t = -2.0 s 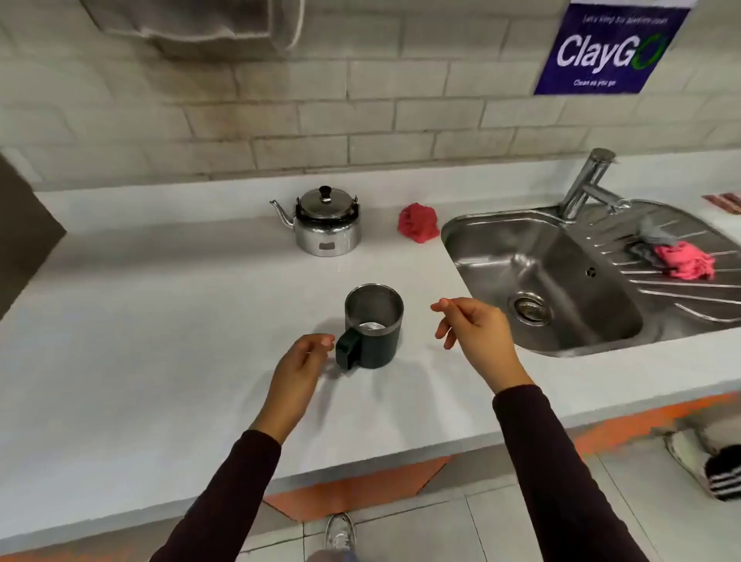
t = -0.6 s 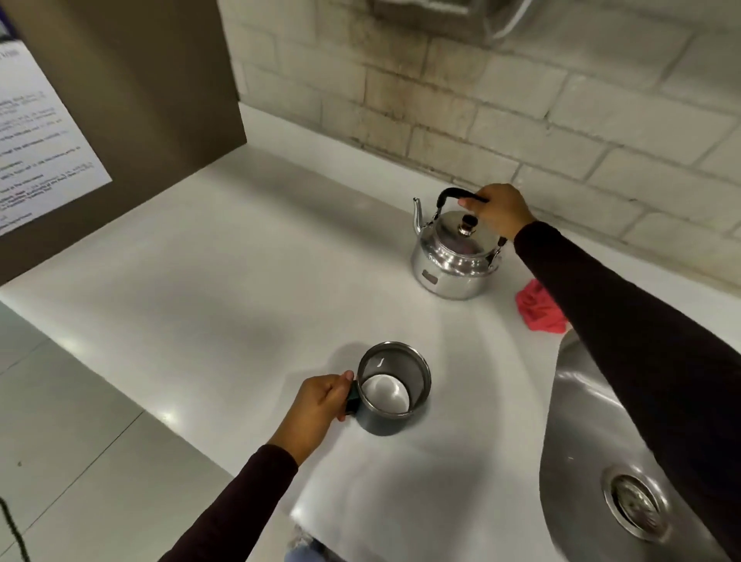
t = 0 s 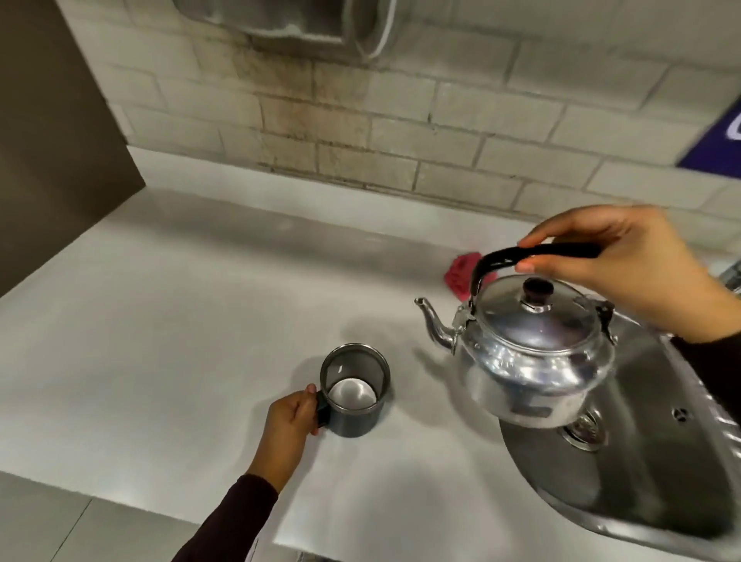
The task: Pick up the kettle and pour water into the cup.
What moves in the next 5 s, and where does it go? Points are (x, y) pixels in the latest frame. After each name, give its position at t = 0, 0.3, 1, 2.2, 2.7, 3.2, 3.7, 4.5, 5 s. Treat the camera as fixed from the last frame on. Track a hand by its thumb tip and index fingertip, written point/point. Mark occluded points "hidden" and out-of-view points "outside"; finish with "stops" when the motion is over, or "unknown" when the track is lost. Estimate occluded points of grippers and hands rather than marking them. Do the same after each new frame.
steel kettle with black handle: (533, 351) (533, 413) (527, 432) (544, 426) (555, 423) (548, 421) (543, 443) (430, 286) (389, 261)
left hand: (309, 385)/(314, 426) (310, 383)/(310, 422) (313, 381)/(312, 425) (314, 382)/(314, 424) (314, 382)/(313, 425) (314, 382)/(312, 425) (313, 380)/(311, 426) (275, 349)/(286, 377) (258, 344)/(270, 368)
right hand: (526, 269)/(520, 241) (517, 336)/(494, 301) (454, 362)/(438, 334) (433, 350)/(425, 324) (434, 346)/(426, 315) (422, 344)/(415, 315) (490, 379)/(484, 349) (429, 224)/(437, 224) (388, 225)/(387, 219)

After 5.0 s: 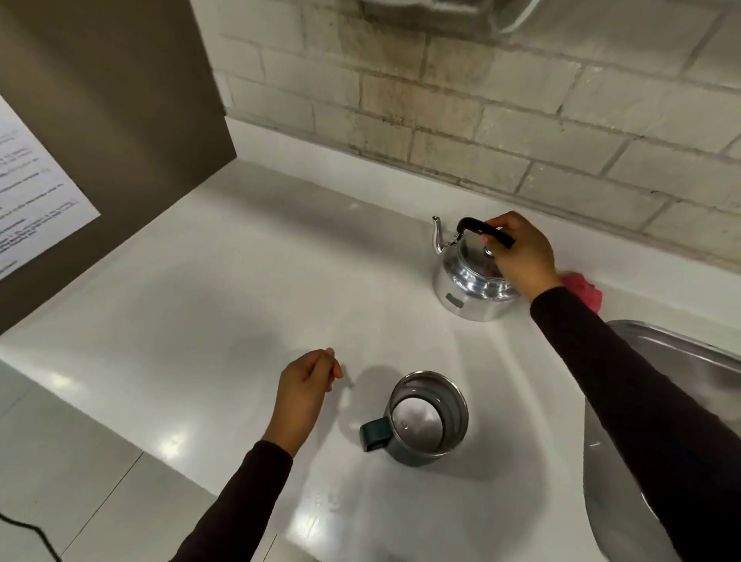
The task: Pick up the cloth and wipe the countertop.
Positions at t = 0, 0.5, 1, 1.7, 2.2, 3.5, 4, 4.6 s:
dark green steel mug: (423, 419) (423, 419) (423, 419) (423, 419) (423, 419) (504, 416) (558, 455) (600, 470)
red cloth: (581, 292) (581, 292) (596, 310) (641, 288) (343, 319) (366, 419) (408, 409) (426, 403)
left hand: (326, 349)/(335, 379) (435, 271)/(438, 309) (601, 315)/(591, 304) (610, 276)/(621, 257) (318, 320)/(317, 298) (373, 431)/(386, 402) (422, 419)/(448, 415) (434, 396)/(448, 389)
right hand: (485, 238)/(484, 230) (503, 296)/(502, 264) (708, 419)/(691, 405) (625, 414)/(621, 405) (479, 438)/(472, 412) (457, 456)/(525, 391) (505, 491)/(591, 435) (542, 506)/(641, 452)

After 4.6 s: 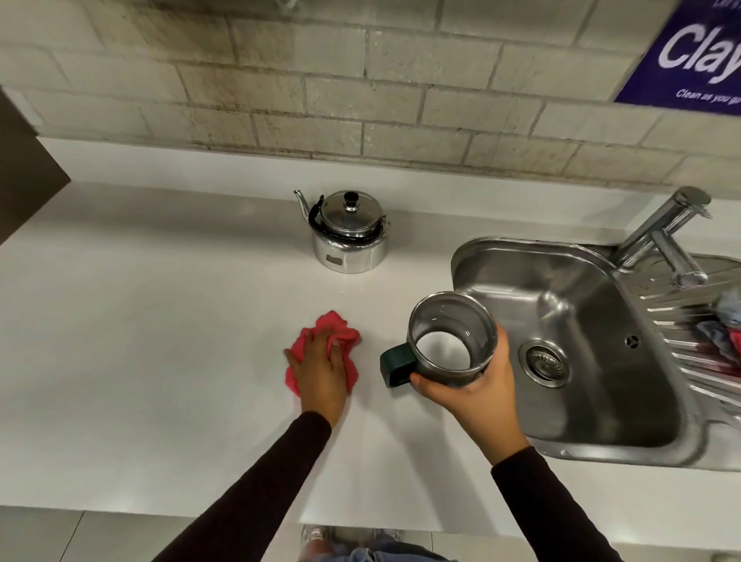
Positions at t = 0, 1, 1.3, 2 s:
dark green steel mug: (449, 341) (335, 356) (313, 352) (303, 357)
red cloth: (324, 351) (224, 353) (234, 430) (399, 378)
left hand: (330, 343)/(343, 334) (235, 376)/(252, 358) (248, 459)/(268, 441) (408, 403)/(430, 390)
right hand: (411, 381)/(463, 312) (312, 396)/(343, 328) (288, 393)/(320, 326) (441, 350)/(443, 337)

